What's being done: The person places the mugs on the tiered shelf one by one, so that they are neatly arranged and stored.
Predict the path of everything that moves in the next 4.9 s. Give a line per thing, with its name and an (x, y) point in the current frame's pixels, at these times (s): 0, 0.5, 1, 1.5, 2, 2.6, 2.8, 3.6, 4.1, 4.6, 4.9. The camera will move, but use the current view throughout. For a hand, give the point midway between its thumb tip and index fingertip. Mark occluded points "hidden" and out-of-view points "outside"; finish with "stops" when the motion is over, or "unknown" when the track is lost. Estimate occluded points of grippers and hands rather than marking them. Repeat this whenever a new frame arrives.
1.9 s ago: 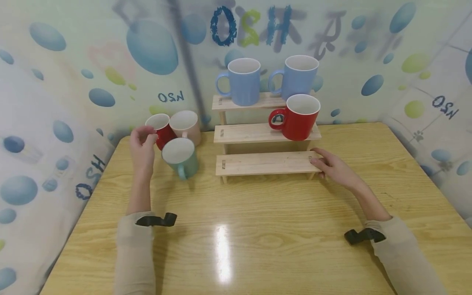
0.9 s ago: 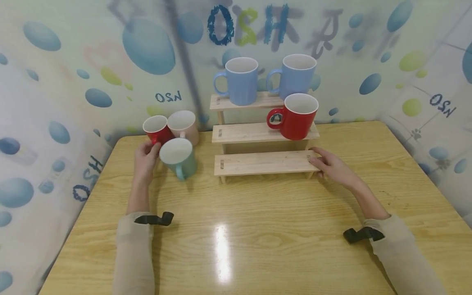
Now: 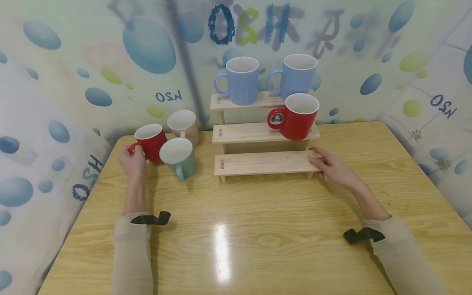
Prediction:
red mug: (151, 142) (143, 129) (154, 120) (187, 124) (214, 127) (232, 124) (237, 122) (245, 119) stops
left hand: (132, 149) (122, 137) (130, 127) (161, 129) (189, 130) (209, 125) (213, 123) (221, 119) (222, 118) (205, 119) (188, 127)

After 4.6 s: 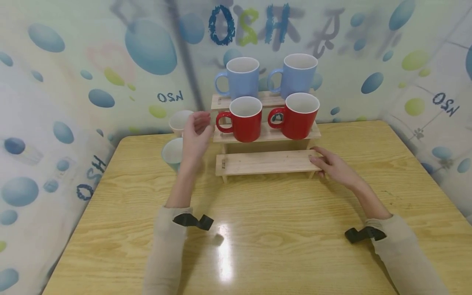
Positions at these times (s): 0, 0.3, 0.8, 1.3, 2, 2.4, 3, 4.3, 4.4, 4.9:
teal green mug: (173, 155) (173, 155) (173, 155) (173, 155) (173, 155) (181, 157) (176, 160) (195, 161) (199, 161) (223, 159)
left hand: (206, 120) (189, 127) (176, 139) (172, 159) (177, 173) (183, 174) (164, 170) (167, 170) (173, 170) (197, 166)

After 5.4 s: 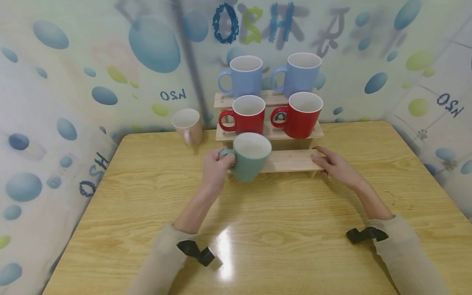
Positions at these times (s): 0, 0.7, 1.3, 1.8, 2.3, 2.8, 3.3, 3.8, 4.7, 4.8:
teal green mug: (251, 157) (279, 155) (296, 153) (304, 152) stops
left hand: (223, 161) (251, 159) (268, 158) (276, 157) (278, 156) (280, 154) (276, 152) (259, 155) (207, 150) (201, 149)

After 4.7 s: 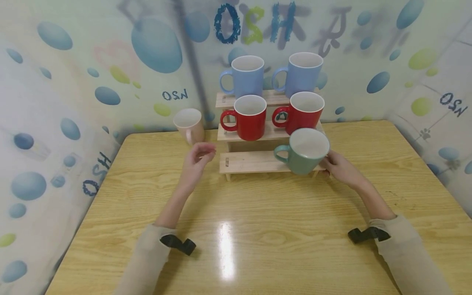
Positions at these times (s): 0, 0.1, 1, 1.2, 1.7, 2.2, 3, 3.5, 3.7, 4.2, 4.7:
pale pink mug: (190, 126) (190, 126) (190, 126) (189, 126) (188, 131) (190, 140) (190, 135) (201, 148) (209, 152) (228, 154) (241, 154)
left hand: (209, 150) (202, 149) (188, 137) (189, 138) (181, 141) (169, 146) (168, 142) (177, 156) (185, 159) (204, 161) (217, 161)

